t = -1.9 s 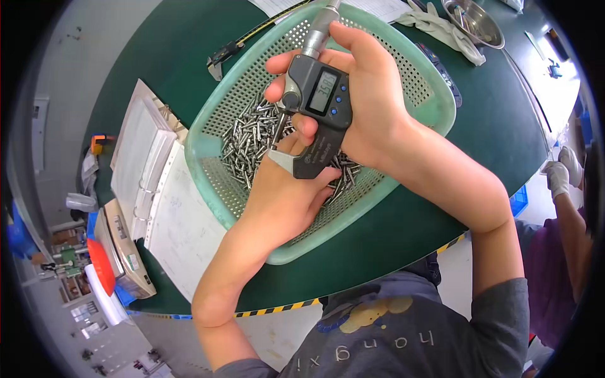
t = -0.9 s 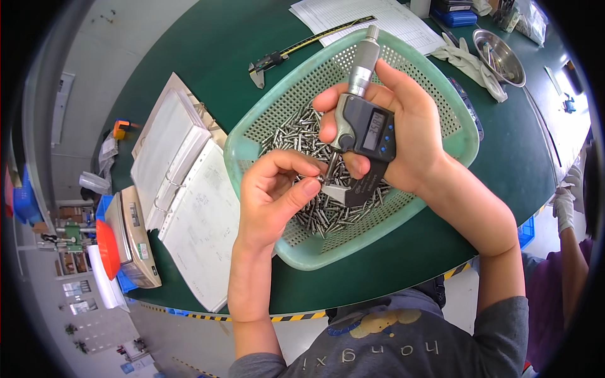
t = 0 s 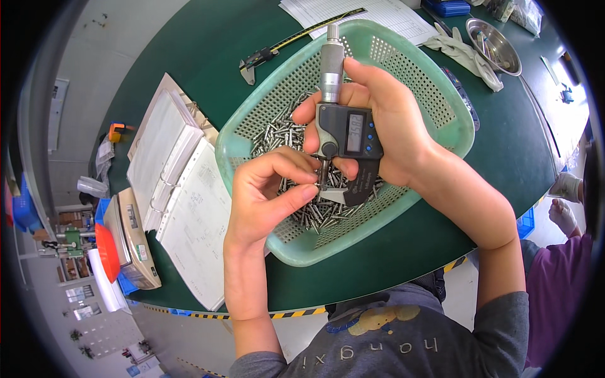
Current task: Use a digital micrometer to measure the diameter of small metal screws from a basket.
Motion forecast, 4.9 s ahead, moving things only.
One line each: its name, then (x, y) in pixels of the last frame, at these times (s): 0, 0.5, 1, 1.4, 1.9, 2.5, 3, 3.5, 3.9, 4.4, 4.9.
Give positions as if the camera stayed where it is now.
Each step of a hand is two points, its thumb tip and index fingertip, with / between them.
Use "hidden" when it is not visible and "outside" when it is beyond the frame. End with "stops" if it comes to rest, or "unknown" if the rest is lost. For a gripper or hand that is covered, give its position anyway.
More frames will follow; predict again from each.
grey digital micrometer: (345, 131) (314, 133) (297, 125) (287, 126) (285, 131) (300, 101) (301, 104) (291, 111) (347, 122) stops
small metal screw: (317, 185) (295, 180) (278, 176) (283, 172) hidden hidden hidden hidden hidden hidden hidden
small metal screw: hidden hidden hidden hidden hidden hidden hidden hidden (295, 152) (286, 159) (296, 171)
left hand: (315, 195)/(310, 183) (287, 185)/(277, 176) (272, 183)/(269, 168) (271, 170)/(274, 158) (272, 171)/(275, 161) (282, 170)/(281, 131) (317, 199)/(324, 192) (250, 164)/(244, 136) (292, 160)/(294, 147) (289, 166)/(288, 153) (298, 184)/(294, 164)
right hand: (351, 60)/(304, 116) (324, 53)/(287, 100) (310, 59)/(281, 117) (295, 63)/(275, 109) (288, 64)/(270, 111) (333, 44)/(293, 89) (334, 48)/(295, 80) (323, 48)/(275, 86) (367, 51)/(311, 100) (371, 49)/(312, 96) (364, 50)/(307, 99)

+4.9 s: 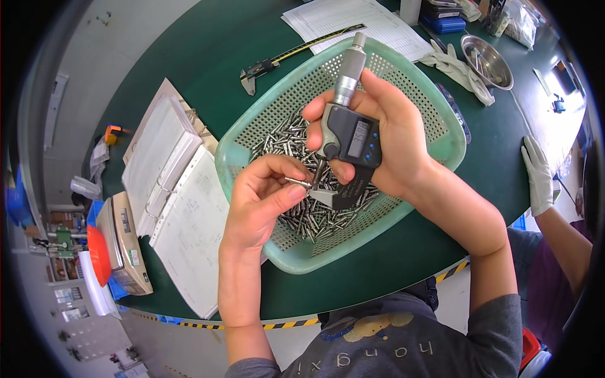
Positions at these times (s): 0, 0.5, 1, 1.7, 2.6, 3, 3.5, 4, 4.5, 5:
grey digital micrometer: (350, 136) (351, 138) (350, 136) (348, 139) (302, 105) (300, 105) (312, 117) (283, 122) (269, 131) (264, 136)
left hand: (299, 193)/(296, 175) (298, 188)/(299, 179) (303, 189)/(300, 177) (305, 195)/(302, 180) (298, 201)/(314, 164) (305, 197)/(308, 193) (265, 164)/(268, 156) (264, 160)/(268, 146) (247, 136)/(248, 119) (244, 136)/(245, 118)
right hand: (367, 67)/(311, 112) (368, 68)/(312, 112) (365, 71)/(313, 112) (357, 63)/(310, 119) (335, 56)/(292, 90) (328, 58)/(287, 93) (339, 62)/(295, 100) (319, 63)/(286, 100) (288, 42)/(260, 99) (287, 37)/(252, 93)

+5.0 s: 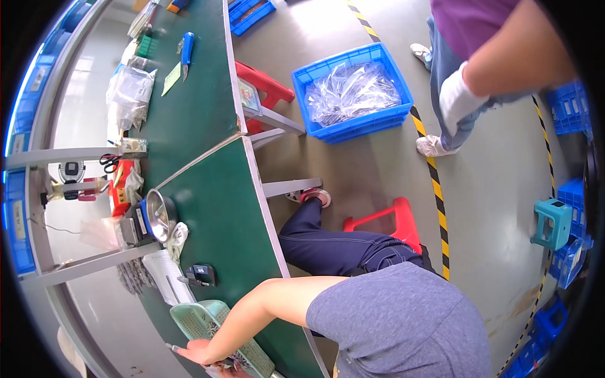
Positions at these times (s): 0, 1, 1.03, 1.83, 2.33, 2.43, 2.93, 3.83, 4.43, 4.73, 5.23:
grey digital micrometer: (219, 362) (211, 353) (212, 352) (209, 345) (214, 359) (212, 350) (210, 352) (211, 354) (201, 340) stops
left hand: (220, 366)/(215, 359) (218, 363)/(220, 355) (220, 363)/(220, 355) (229, 366)/(226, 361) (237, 369)/(231, 363) (237, 366)/(232, 358) (234, 367)/(231, 361) (237, 361)/(234, 358) (257, 344)/(245, 339) (263, 341)/(252, 338) (238, 352)/(233, 354)
right hand: (175, 347)/(200, 360) (185, 341)/(203, 352) (186, 341)/(204, 352) (182, 331)/(200, 350) (188, 336)/(205, 356) (187, 335)/(205, 354) (183, 335)/(203, 354) (183, 343)/(208, 357) (178, 325)/(190, 344) stops

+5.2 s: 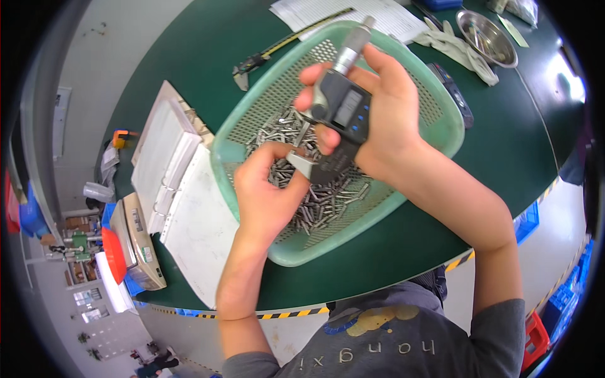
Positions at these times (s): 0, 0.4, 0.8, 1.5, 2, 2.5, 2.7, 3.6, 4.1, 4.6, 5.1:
grey digital micrometer: (339, 104) (341, 117) (341, 117) (331, 125) (328, 113) (343, 99) (337, 89) (350, 100) (348, 118) (342, 121) (367, 98)
small metal screw: hidden (291, 163) (295, 168) (287, 177) (283, 155) hidden hidden hidden hidden hidden hidden
small metal screw: hidden hidden hidden hidden hidden hidden hidden (304, 140) (304, 168) (308, 171) hidden
left hand: (306, 166)/(298, 158) (288, 167)/(285, 155) (294, 171)/(292, 161) (292, 186)/(285, 158) (272, 156)/(270, 146) (330, 156)/(329, 136) (336, 152)/(334, 127) (300, 146)/(298, 135) (299, 172)/(301, 160) (305, 176)/(305, 165) (319, 147)/(322, 137)
right hand: (366, 49)/(307, 76) (356, 51)/(304, 90) (355, 54)/(304, 91) (336, 43)/(295, 107) (347, 52)/(290, 92) (371, 55)/(313, 71) (364, 41)/(307, 64) (362, 37)/(311, 72) (364, 51)/(306, 94) (351, 45)/(303, 100) (372, 29)/(324, 72)

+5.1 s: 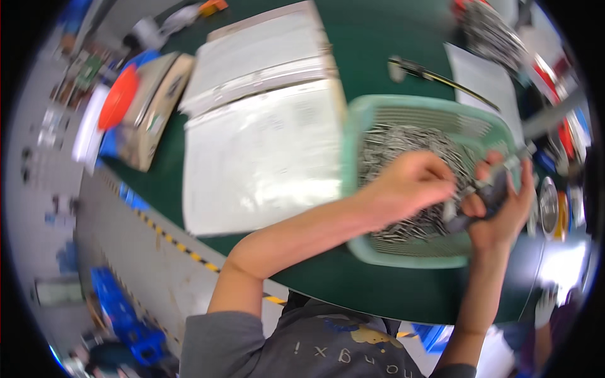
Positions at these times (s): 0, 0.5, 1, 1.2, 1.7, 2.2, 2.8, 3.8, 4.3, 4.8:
small metal screw: hidden hidden hidden hidden hidden hidden (445, 147) (451, 195) (452, 201) (444, 201)
left hand: (448, 189)/(446, 182) (460, 182)/(459, 179) (459, 178)/(454, 174) (458, 180)/(453, 175) (457, 178)/(452, 175) (458, 178)/(453, 175) (446, 156)/(445, 156) (450, 194)/(449, 188) (451, 202)/(450, 196) (447, 203)/(448, 194)
right hand: (525, 160)/(488, 151) (527, 163)/(502, 154) (530, 164)/(505, 160) (535, 171)/(504, 163) (532, 169)/(501, 157) (531, 168)/(499, 154) (529, 170)/(497, 152) (523, 166)/(487, 152) (519, 166)/(481, 154) (522, 168)/(482, 155)

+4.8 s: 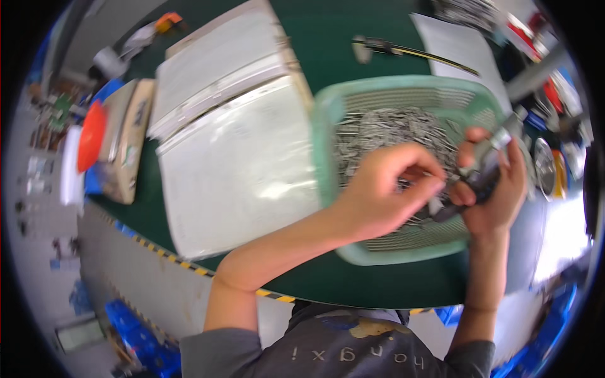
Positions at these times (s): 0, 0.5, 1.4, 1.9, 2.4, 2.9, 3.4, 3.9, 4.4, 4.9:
grey digital micrometer: (483, 167) (475, 171) (472, 171) (471, 171) (481, 171) (483, 170) (479, 169) (479, 170) (470, 170) (464, 168)
small metal screw: (436, 186) (427, 187) (419, 187) (417, 184) (432, 172) (438, 170) (428, 171) (426, 172) (413, 172) (410, 176)
left hand: (440, 188)/(440, 177) (427, 187)/(427, 177) (421, 186)/(420, 174) (416, 185)/(417, 170) (437, 186)/(436, 168) (438, 178)/(437, 167) (435, 183)/(434, 170) (433, 184)/(432, 171) (417, 182)/(416, 167) (415, 183)/(414, 167)
right hand: (519, 137)/(473, 128) (512, 132)/(459, 130) unknown

